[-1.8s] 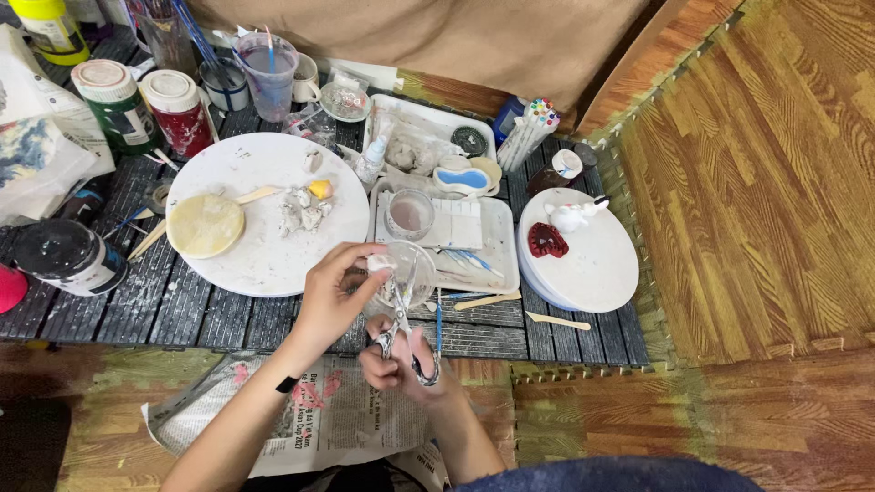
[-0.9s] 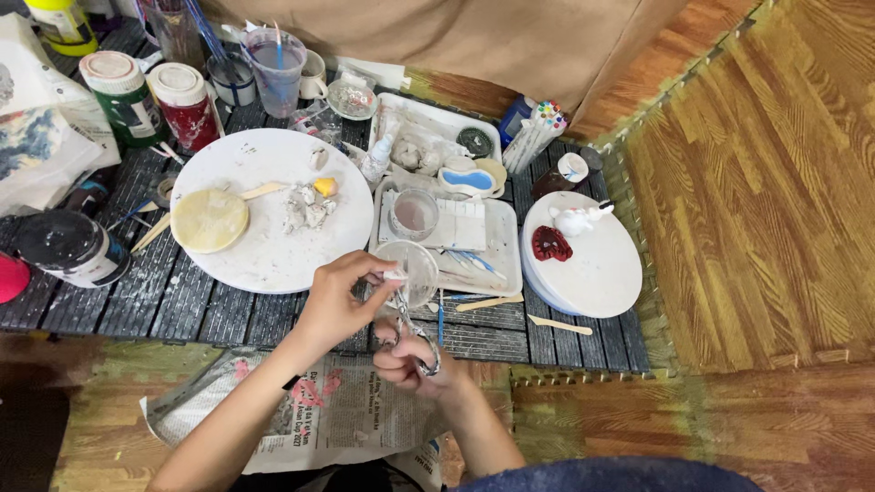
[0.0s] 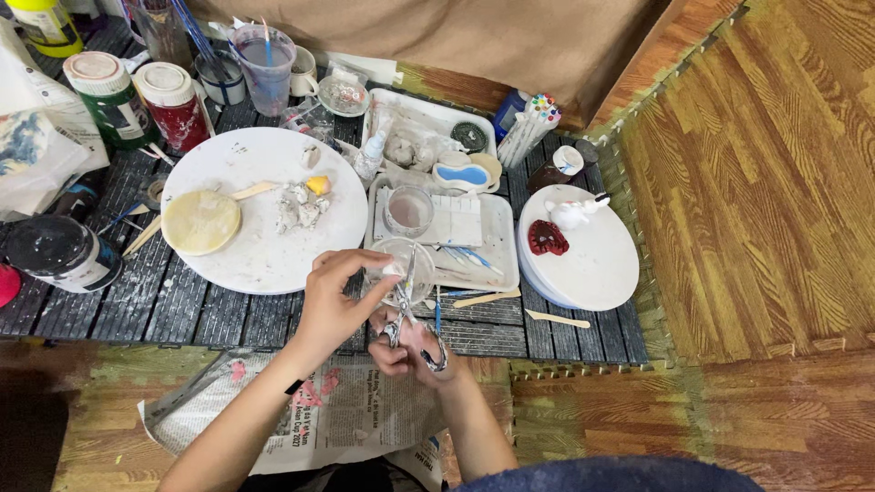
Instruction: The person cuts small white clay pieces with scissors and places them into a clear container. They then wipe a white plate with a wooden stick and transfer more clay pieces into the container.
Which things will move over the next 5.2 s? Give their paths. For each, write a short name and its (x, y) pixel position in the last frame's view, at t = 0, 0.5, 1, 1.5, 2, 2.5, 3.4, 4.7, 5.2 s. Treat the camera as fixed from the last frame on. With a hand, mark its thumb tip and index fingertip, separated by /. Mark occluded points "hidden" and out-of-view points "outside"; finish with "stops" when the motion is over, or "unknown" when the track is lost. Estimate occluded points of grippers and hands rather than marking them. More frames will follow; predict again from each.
metal scissors with patterned handles: (406, 309) (405, 306) (399, 315) (402, 314) (403, 314) (403, 309) (423, 327) (429, 332) (445, 269)
small white clay piece: (288, 215) (288, 215) (288, 215) (288, 215) (288, 215) (288, 215) (286, 218) (403, 252) (405, 259)
left hand: (394, 281)/(386, 265) (393, 283)/(385, 271) (391, 273)/(379, 266) (396, 287)/(398, 265) (397, 288)/(391, 274) (396, 282)/(391, 271) (294, 239)/(290, 217) (401, 271)/(406, 241) (400, 275)/(410, 246)
right hand: (426, 329)/(378, 333) (421, 316)/(381, 334) (391, 319)/(390, 343) (413, 321)/(382, 341) (404, 318)/(397, 344) (406, 312)/(396, 343) (413, 341)/(399, 342) (407, 351)/(404, 344) (414, 278)/(437, 262)

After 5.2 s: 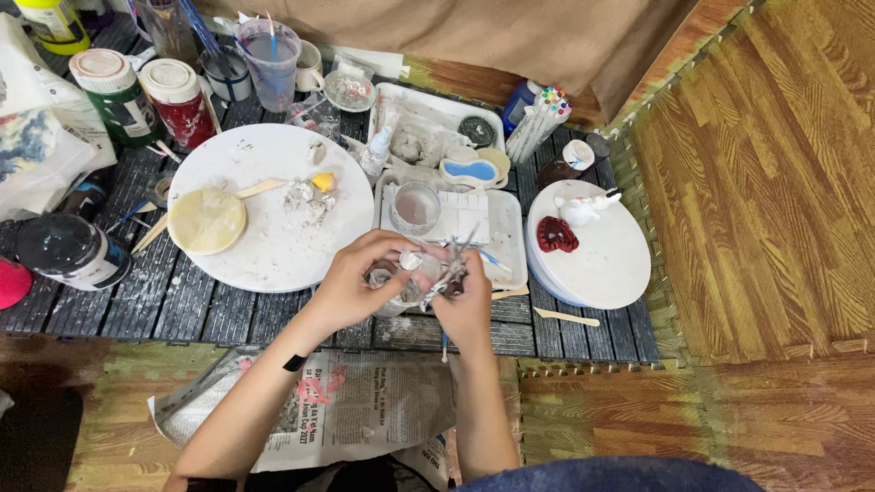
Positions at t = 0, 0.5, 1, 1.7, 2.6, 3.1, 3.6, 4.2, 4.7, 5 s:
metal scissors with patterned handles: (451, 269) (455, 262) (445, 284) (450, 292) (439, 267) (426, 266) (418, 262) (438, 268) (496, 287) (493, 302)
small white clay piece: (409, 260) (410, 260) (399, 261) (391, 252) (404, 267) hidden hidden hidden hidden hidden
left hand: (404, 276)/(415, 246) (407, 276)/(412, 248) (402, 276)/(398, 251) (388, 266)/(394, 240) (399, 281)/(406, 253) (393, 277)/(395, 269) (393, 282)/(393, 270) (390, 289)/(387, 239) (415, 308)/(396, 261) (417, 308)/(393, 250)
right hand: (419, 278)/(443, 262) (419, 272)/(442, 261) (415, 266)/(445, 271) (416, 280)/(445, 281) (420, 279)/(437, 266) (415, 280)/(436, 261) (418, 284)/(433, 260) (425, 284)/(441, 266) (462, 281)/(473, 283) (478, 279)/(485, 285)

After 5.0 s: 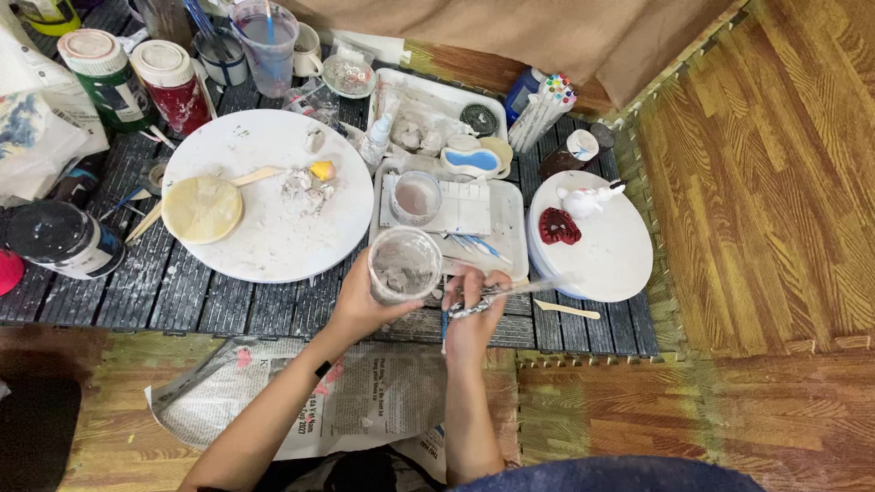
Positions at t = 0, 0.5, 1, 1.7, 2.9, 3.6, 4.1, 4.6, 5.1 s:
metal scissors with patterned handles: (492, 297) (472, 282) (468, 265) (490, 281) (487, 321) (409, 320) (402, 309) (405, 302) (406, 299)
small white clay piece: (312, 198) (312, 198) (312, 198) (312, 198) (300, 207) (391, 248) (400, 258) stops
left hand: (416, 301)/(392, 243) (425, 298)/(390, 237) (416, 300)/(386, 233) (381, 291)/(375, 255) (306, 224)/(302, 190) (390, 265)/(389, 237) (392, 261)/(394, 240) (393, 272)/(399, 253) (385, 270)/(396, 252)
right hand: (478, 273)/(484, 279) (441, 279)/(454, 277) (438, 269)/(452, 259) (459, 275)/(472, 269) (461, 312)/(468, 311) (398, 338)/(384, 324) (400, 324)/(378, 322) (411, 302)/(388, 322) (396, 316)/(397, 326)

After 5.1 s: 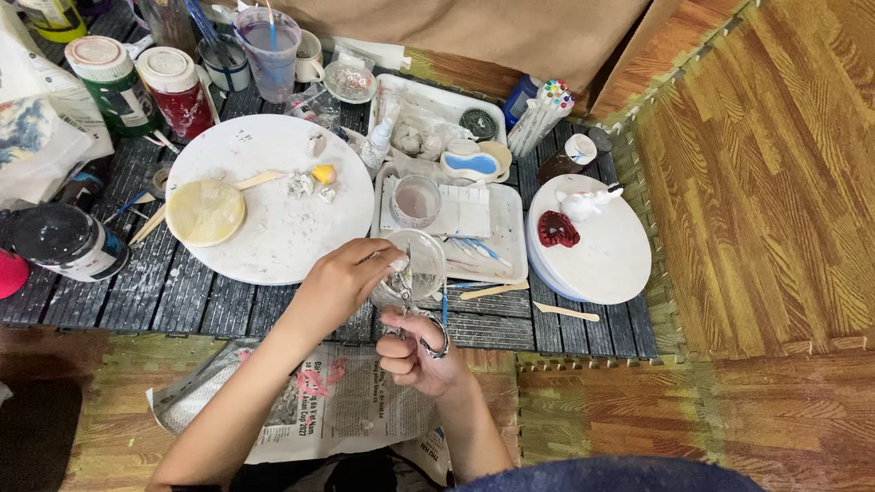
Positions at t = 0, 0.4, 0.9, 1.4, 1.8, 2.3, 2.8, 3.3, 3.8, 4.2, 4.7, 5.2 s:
metal scissors with patterned handles: (407, 301) (407, 302) (406, 307) (400, 302) (401, 303) (409, 302) (414, 307) (412, 316) (401, 318) (395, 309) (398, 309) (405, 324)
left hand: (386, 272)/(398, 254) (389, 270)/(395, 251) (399, 259)/(398, 246) (398, 257)/(388, 248) (407, 259)/(388, 248) (412, 270)/(399, 255) (407, 268)/(404, 239) (401, 275)/(398, 254) (394, 263)/(387, 261) (394, 258)/(385, 260) (399, 266)/(388, 265) (398, 266)/(396, 249)
right hand: (397, 317)/(398, 327) (396, 327)/(391, 326) (420, 317)/(380, 327) (385, 338)/(384, 327) (394, 309)/(384, 324) (417, 291)/(391, 319) (421, 299)/(394, 316) (422, 331)/(378, 323) (382, 335)/(383, 332) (378, 338)/(382, 338) (392, 308)/(359, 319) (405, 333)/(383, 338)

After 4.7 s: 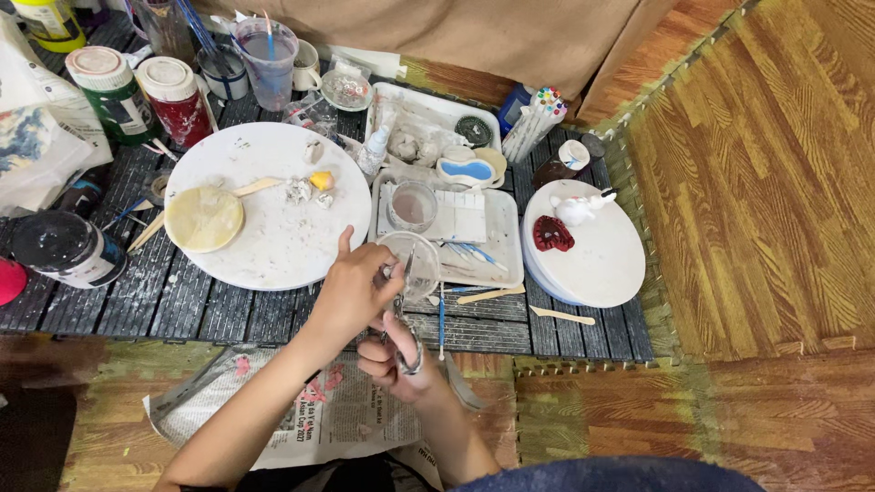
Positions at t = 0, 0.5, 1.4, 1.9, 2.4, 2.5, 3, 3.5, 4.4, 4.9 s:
metal scissors with patterned handles: (399, 312) (407, 326) (432, 330) (422, 330) stops
crumbly white clay piece: (298, 190) (298, 190) (298, 193) (404, 256) hidden hidden hidden hidden hidden hidden
bunch of gray-white clay scraps: (323, 200) (323, 200) (323, 200) (323, 200) (323, 200) (323, 200) (323, 203) (399, 276) hidden hidden
left hand: (400, 269)/(390, 268) (400, 269)/(398, 252) (298, 209)/(292, 196) (396, 260)/(402, 246) (387, 253)/(398, 238) (350, 217)/(360, 200) (325, 215)/(319, 193) (402, 290)/(404, 275) (320, 198)/(327, 185) (331, 166)/(331, 138)
right hand: (393, 311)/(361, 322) (406, 336)/(385, 341) (418, 346)/(406, 344) (408, 352)/(395, 345) (409, 349)/(395, 345) (408, 349)/(395, 346) (409, 349)/(399, 347) (410, 351)/(398, 350) (402, 353)/(391, 349) (415, 352)/(396, 348)

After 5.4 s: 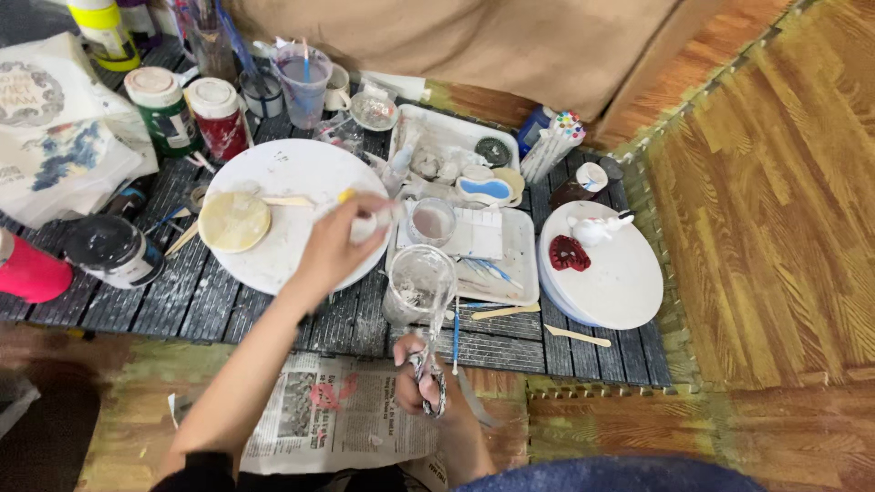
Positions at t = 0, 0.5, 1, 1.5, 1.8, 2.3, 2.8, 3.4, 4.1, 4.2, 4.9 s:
metal scissors with patterned handles: (431, 350) (418, 337) (417, 331) (412, 317) (412, 318) (417, 321) (414, 319) (414, 319) (418, 326) (419, 331) (433, 342)
oval whitish clay lump: (390, 215) (413, 281) (414, 291) (411, 287) (411, 283) (409, 276) (414, 283) (412, 281) (415, 280) (414, 280) hidden
left hand: (383, 231)/(380, 206) (410, 296)/(409, 272) (417, 311)/(415, 285) (416, 301)/(410, 277) (420, 296)/(409, 275) (409, 293)/(410, 265) (411, 299)/(406, 279) (409, 295)/(408, 270) (412, 294)/(410, 272) (412, 294)/(410, 272) (363, 252)/(362, 223)
right hand: (431, 381)/(401, 364) (411, 351)/(388, 345) (412, 339)/(386, 329) (419, 313)/(390, 341) (409, 315)/(384, 334) (433, 324)/(392, 344) (432, 323)/(384, 339) (419, 323)/(398, 348) (430, 327)/(397, 348) (437, 332)/(396, 350) (443, 359)/(403, 357)

